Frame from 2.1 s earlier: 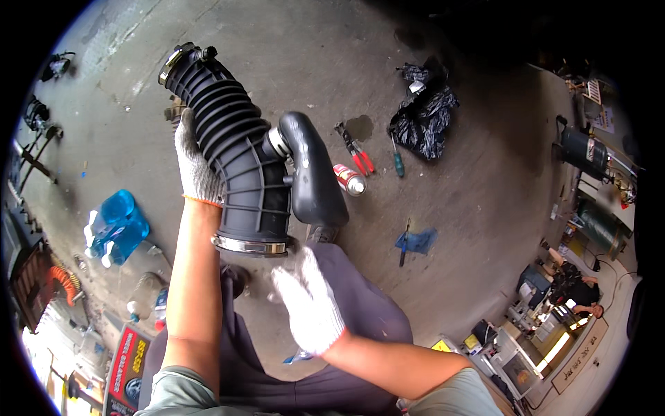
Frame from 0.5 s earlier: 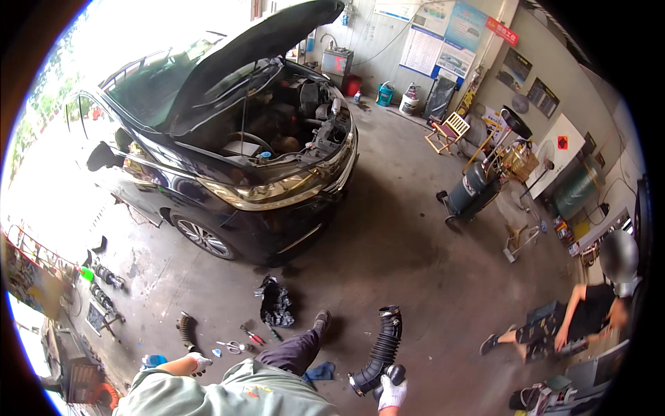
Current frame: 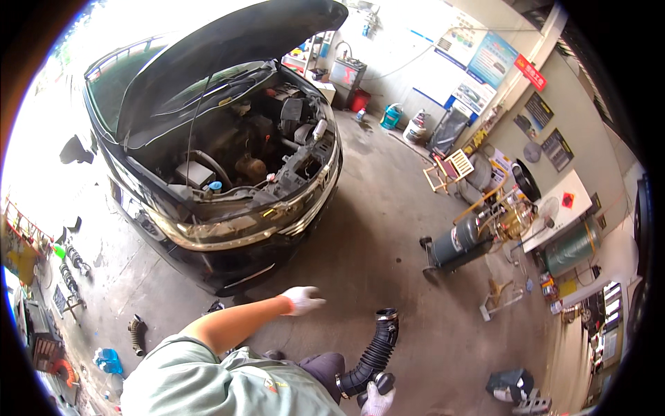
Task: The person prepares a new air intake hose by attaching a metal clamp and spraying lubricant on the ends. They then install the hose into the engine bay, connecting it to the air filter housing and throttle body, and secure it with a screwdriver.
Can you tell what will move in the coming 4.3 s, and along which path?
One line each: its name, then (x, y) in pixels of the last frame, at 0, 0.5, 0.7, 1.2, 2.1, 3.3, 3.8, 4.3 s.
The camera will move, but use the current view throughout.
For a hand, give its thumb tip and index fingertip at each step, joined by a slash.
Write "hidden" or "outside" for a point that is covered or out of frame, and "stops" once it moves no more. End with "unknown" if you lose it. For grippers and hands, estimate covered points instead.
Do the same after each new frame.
black ribbed air intake hose: (374, 359) (410, 242) (398, 210) (380, 140) (327, 88) (276, 94) (269, 106) (270, 104)
left hand: (322, 303)/(316, 294) (397, 218)/(379, 210) (378, 192)/(364, 190) (376, 125)/(357, 115) (301, 80)/(298, 84) (239, 133)/(229, 130) stops
right hand: (368, 383)/(384, 380) (419, 271)/(431, 261) (415, 230)/(421, 220) (394, 158)/(395, 151) (348, 84)/(335, 91) (269, 86)/(269, 91) (260, 100)/(262, 104) (265, 98)/(264, 102)

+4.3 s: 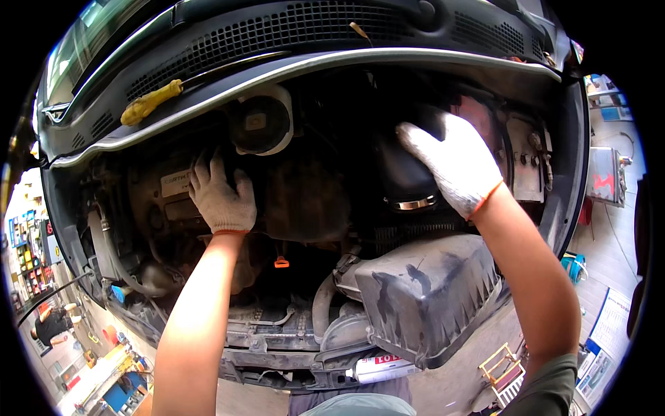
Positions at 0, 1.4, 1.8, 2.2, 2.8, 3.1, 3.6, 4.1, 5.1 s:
black ribbed air intake hose: (405, 161) (382, 176) (399, 178) (388, 179) (399, 171) (405, 175) (402, 178) (400, 176) (408, 176)
right hand: (400, 130)/(411, 121) (326, 107)/(324, 83) (327, 108)/(335, 93) (327, 108)/(341, 93) (331, 100)/(337, 80) (333, 104)/(339, 83) (330, 107)/(335, 86) (334, 105)/(338, 85) (329, 102)/(332, 82)

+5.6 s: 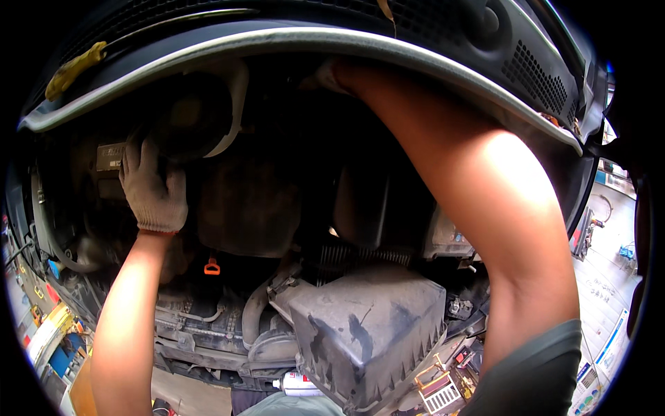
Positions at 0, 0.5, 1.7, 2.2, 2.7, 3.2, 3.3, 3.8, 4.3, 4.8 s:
black ribbed air intake hose: (359, 192) (375, 193) (370, 195) (371, 184) (352, 205) (352, 186) (334, 158) outside outside outside
left hand: (173, 163)/(158, 125) (178, 162)/(161, 124) (179, 162)/(162, 124) (177, 158)/(164, 116) (183, 151)/(167, 111) (181, 135)/(166, 101) (182, 133)/(164, 103) (217, 414)/(228, 382) outside outside
right hand: (288, 77)/(300, 52) (305, 81)/(316, 57) (319, 86)/(332, 62) (305, 87)/(317, 62) (355, 118)/(363, 113) (334, 76)/(364, 67) (341, 72)/(350, 86) outside outside (222, 397)/(225, 385)

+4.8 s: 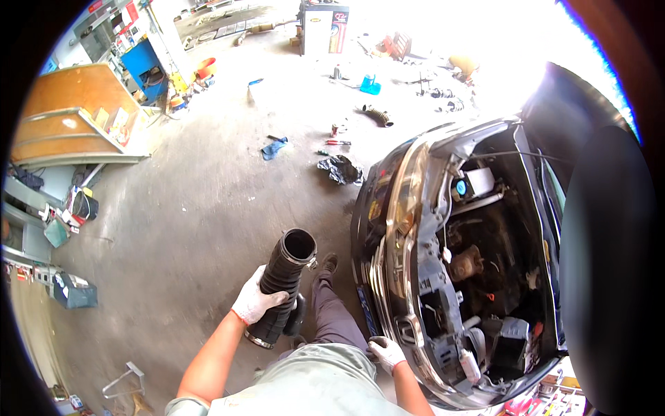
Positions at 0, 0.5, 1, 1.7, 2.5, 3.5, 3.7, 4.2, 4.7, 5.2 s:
black ribbed air intake hose: (279, 289) (201, 272) (212, 163) (271, 118) (245, 70) (249, 51) (251, 50) (255, 34) (255, 33) (249, 42)
red and white spray can: (335, 130) (335, 130) (335, 130) (332, 129) (275, 38) (272, 35) (272, 38) (268, 28) (269, 22) (265, 20)
left hand: (285, 296)/(278, 271) (209, 264)/(196, 268) (221, 159)/(207, 163) (275, 116)/(267, 119) (245, 70)/(245, 70) (243, 52)/(253, 51) (247, 52)/(256, 48) (250, 42)/(256, 23) (250, 40)/(256, 22) (247, 46)/(257, 37)
right hand: (368, 342)/(368, 339) (347, 171)/(351, 172) (341, 133)/(350, 138) (327, 130)/(339, 132) (282, 31)/(285, 42) (268, 46)/(275, 33) (269, 50)/(279, 36) (261, 42)/(273, 27) (260, 35)/(277, 24) (260, 35)/(274, 21)

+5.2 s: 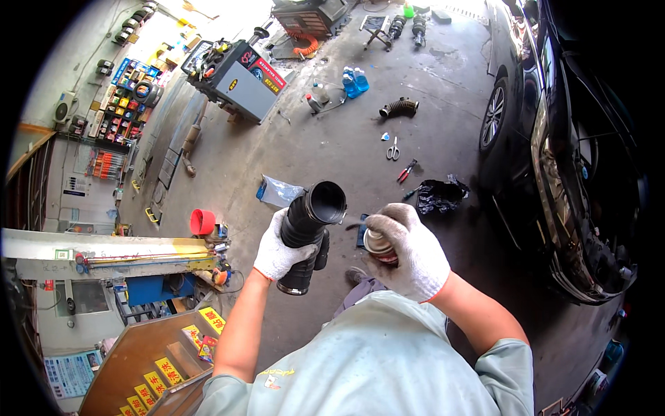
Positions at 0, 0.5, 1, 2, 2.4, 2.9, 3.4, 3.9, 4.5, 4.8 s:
black ribbed air intake hose: (303, 234) (281, 230) (284, 226) (360, 231) (364, 222) (361, 201) (316, 221) (233, 269) (219, 286) (219, 290)
red and white spray can: (380, 245) (321, 222) (371, 204) (398, 206) stops
green-handled screwdriver: (407, 192) (407, 192) (407, 192) (407, 192) (416, 195) (380, 171) (325, 180) (298, 244) (282, 265) (268, 267)
left hand: (315, 247)/(295, 211) (292, 246)/(274, 214) (287, 230)/(286, 215) (358, 227)/(359, 230) (362, 219)/(361, 222) (363, 198)/(358, 199) (312, 210)/(301, 177) (234, 253)/(207, 226) (222, 270)/(190, 248) (220, 276)/(190, 255)
right hand: (374, 254)/(372, 216) (332, 235)/(314, 202) (363, 197)/(383, 170) (396, 213)/(400, 208) (409, 198)/(415, 197) (383, 183)/(380, 181) (319, 201)/(323, 186) (303, 260)/(307, 239) (287, 289)/(294, 260) (264, 289)/(278, 262)

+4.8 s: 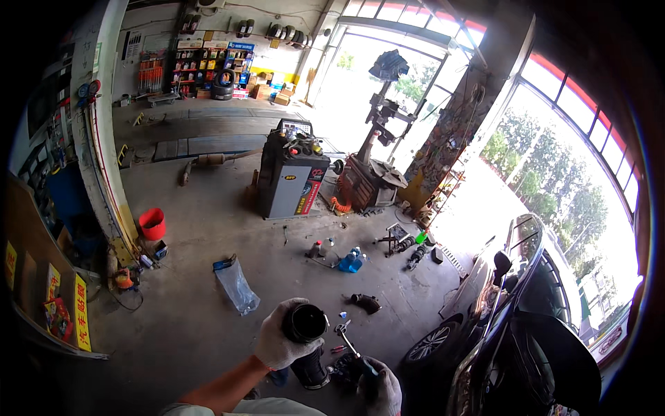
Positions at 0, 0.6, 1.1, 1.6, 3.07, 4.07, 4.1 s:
black ribbed air intake hose: (306, 352) (321, 346) stops
green-handled screwdriver: (361, 359) (357, 365) (356, 370) (353, 370) stops
left hand: (321, 342)/(305, 306) (320, 342)/(310, 300) (325, 349)/(316, 307) (325, 350)/(313, 309) (322, 351)/(309, 307) (319, 356)/(316, 316) (320, 356)/(316, 316)
right hand: (386, 369)/(364, 359) (373, 385)/(360, 369) (368, 391)/(359, 375) (346, 393)/(362, 370) (357, 391)/(347, 376) (347, 396)/(359, 372) (347, 396)/(359, 373)

